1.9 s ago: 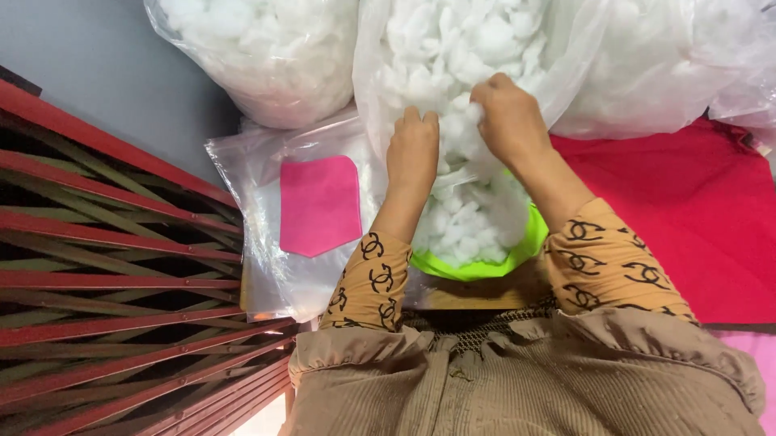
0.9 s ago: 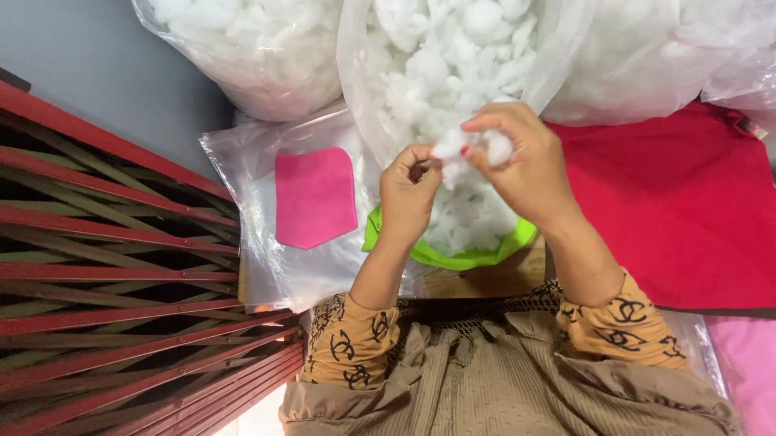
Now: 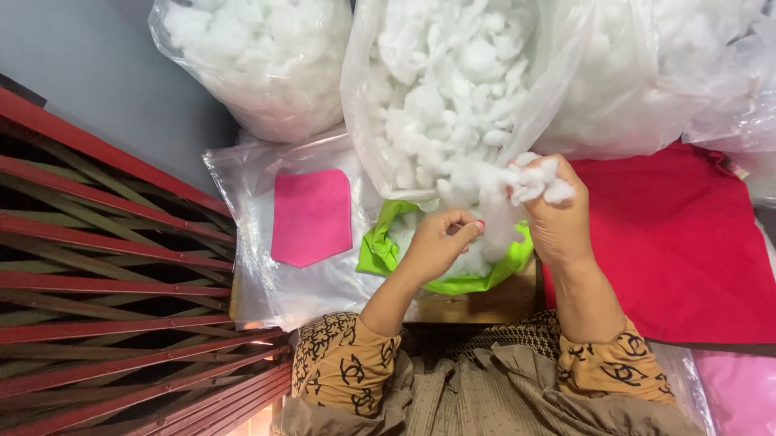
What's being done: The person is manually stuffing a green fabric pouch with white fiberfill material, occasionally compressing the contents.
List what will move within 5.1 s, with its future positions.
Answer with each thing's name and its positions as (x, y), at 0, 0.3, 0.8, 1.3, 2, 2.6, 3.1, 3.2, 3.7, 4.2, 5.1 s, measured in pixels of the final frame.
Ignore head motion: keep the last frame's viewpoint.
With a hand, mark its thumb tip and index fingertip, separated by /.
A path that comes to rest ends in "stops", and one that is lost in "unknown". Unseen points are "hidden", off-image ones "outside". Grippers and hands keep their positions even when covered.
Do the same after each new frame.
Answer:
handful of white fiberfill: (524, 184) (508, 205) (488, 238) (526, 222) (478, 232) (469, 248) (459, 253) (467, 250) (458, 241) (494, 228) (525, 225)
left hand: (477, 223)/(479, 227) (461, 194)/(495, 215) (470, 227)/(478, 212) (439, 247)/(435, 222) (416, 234)/(417, 210) (424, 257)/(409, 228) (400, 233)/(403, 219) (416, 239)/(420, 212) (423, 237)/(416, 241) (452, 259)/(437, 239) (462, 249)/(464, 220)
right hand: (503, 179)/(523, 180) (496, 201)/(511, 200) (482, 259)/(485, 246) (509, 228)/(518, 217) (477, 237)/(468, 216) (468, 253)/(448, 223) (463, 259)/(445, 239) (457, 250)/(449, 234) (470, 253)/(438, 229) (486, 237)/(471, 236) (539, 206)/(515, 224)

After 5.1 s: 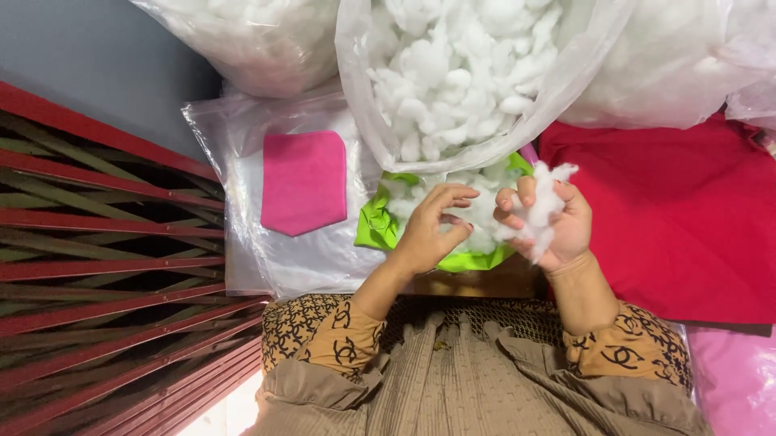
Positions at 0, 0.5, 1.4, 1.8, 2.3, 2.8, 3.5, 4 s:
handful of white fiberfill: (541, 206) (561, 174) hidden hidden hidden hidden hidden hidden
left hand: (470, 227)/(474, 195) (438, 202)/(442, 194) (466, 215)/(449, 208) (452, 220)/(449, 184) (456, 223)/(458, 192) (456, 219)/(457, 197) (469, 240)/(463, 197) (416, 103)/(429, 68)
right hand: (558, 186)/(530, 204) (540, 182)/(530, 166) (481, 213)/(473, 188) (485, 208)/(461, 197) (459, 204)/(460, 184) (477, 198)/(479, 176) (469, 205)/(470, 184) (449, 120)/(445, 64)

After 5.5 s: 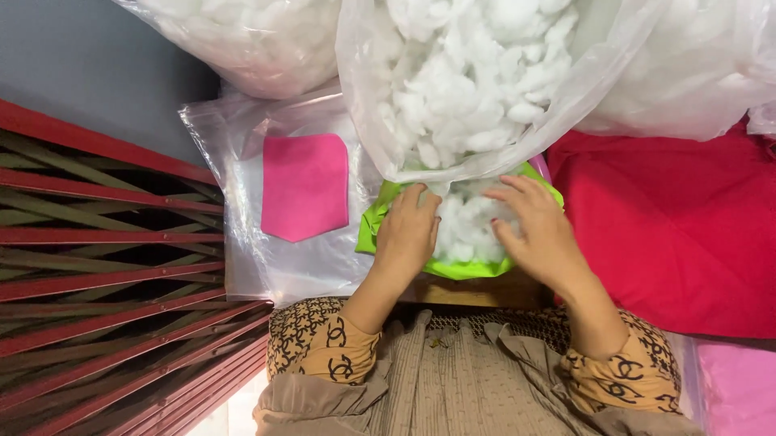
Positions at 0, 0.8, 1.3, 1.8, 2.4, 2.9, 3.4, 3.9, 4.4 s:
left hand: (433, 221)/(438, 202) (459, 228)/(454, 193) (456, 256)/(452, 206) (467, 247)/(456, 207) (459, 242)/(448, 198) (458, 240)/(457, 204) (472, 256)/(463, 208) (453, 167)/(450, 124) (456, 65)/(459, 63)
right hand: (498, 220)/(488, 190) (459, 227)/(465, 187) (466, 245)/(472, 208) (462, 216)/(470, 185) (463, 224)/(477, 185) (463, 214)/(469, 192) (467, 217)/(475, 189) (466, 158)/(483, 120) (509, 63)/(498, 54)

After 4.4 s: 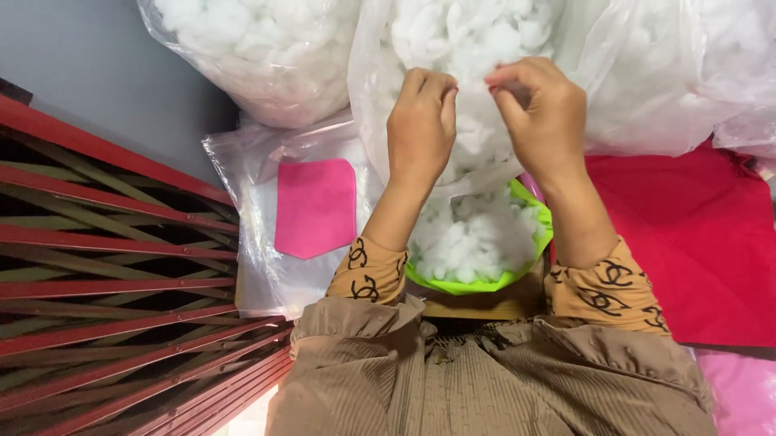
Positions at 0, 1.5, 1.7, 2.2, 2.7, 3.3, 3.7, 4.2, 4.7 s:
handful of white fiberfill: hidden (552, 69) (581, 110) (457, 248) (506, 217) (495, 226) (482, 226) (525, 203) (496, 227)
left hand: (451, 93)/(453, 91) (442, 86)/(445, 86) (453, 131)/(457, 92) (466, 217)/(467, 205) (457, 215)/(465, 210) (470, 235)/(473, 226) (466, 236)/(475, 216) (446, 231)/(451, 218) (468, 234)/(480, 219)
right hand: (496, 90)/(486, 83) (543, 63)/(544, 67) (552, 96)/(569, 91) (474, 264)/(457, 228) (502, 223)/(508, 207) (488, 230)/(492, 211) (464, 251)/(472, 205) (508, 212)/(512, 198) (481, 234)/(484, 214)

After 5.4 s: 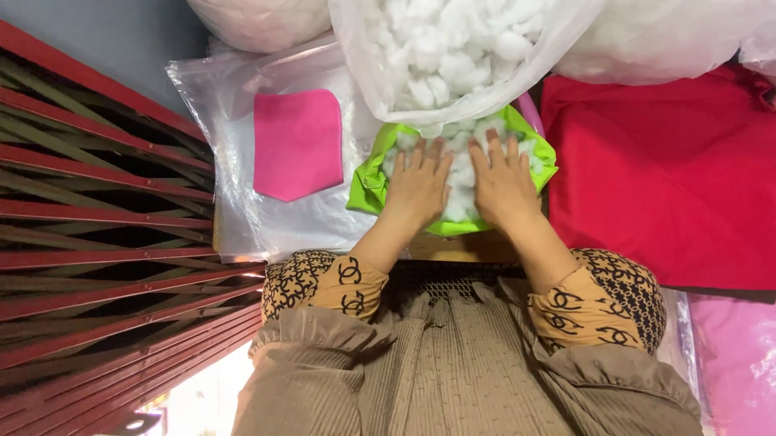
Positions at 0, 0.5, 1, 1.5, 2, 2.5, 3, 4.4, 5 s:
left hand: (451, 184)/(451, 155) (481, 194)/(481, 154) (414, 158)/(416, 168) (453, 197)/(445, 158) (470, 188)/(451, 164) (454, 195)/(451, 162) (417, 201)/(433, 170) (379, 175)/(363, 170) (375, 172)/(372, 171)
right hand: (485, 178)/(476, 143) (495, 177)/(487, 137) (535, 152)/(532, 136) (488, 169)/(483, 139) (502, 162)/(502, 116) (458, 174)/(467, 136) (468, 186)/(468, 148) (498, 151)/(497, 120) (550, 141)/(557, 147)

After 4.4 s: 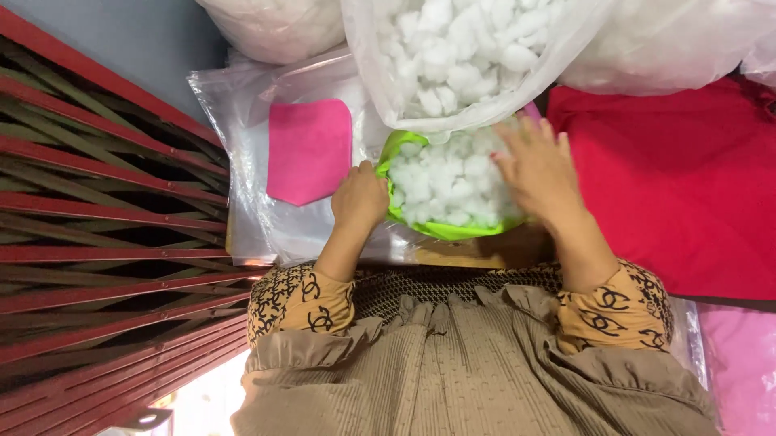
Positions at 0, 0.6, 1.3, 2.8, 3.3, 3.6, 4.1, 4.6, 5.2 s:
green fabric pouch: (458, 182) (466, 182) (462, 170) (454, 189) (454, 189) (459, 186) (456, 201) (472, 196) (464, 196)
left hand: (385, 181)/(370, 177) (382, 178)/(379, 177) (352, 175)/(355, 153) (416, 191)/(419, 158) (456, 215)/(447, 171) (392, 177)/(357, 162) (444, 244)/(430, 246) (424, 241)/(416, 222) (421, 224)/(418, 207)
right hand: (500, 158)/(500, 128) (551, 148)/(558, 154) (580, 154)/(568, 142) (467, 180)/(467, 148) (460, 186)/(460, 161) (515, 137)/(520, 119) (507, 150)/(504, 152) (555, 138)/(561, 154) (539, 140)/(536, 135)

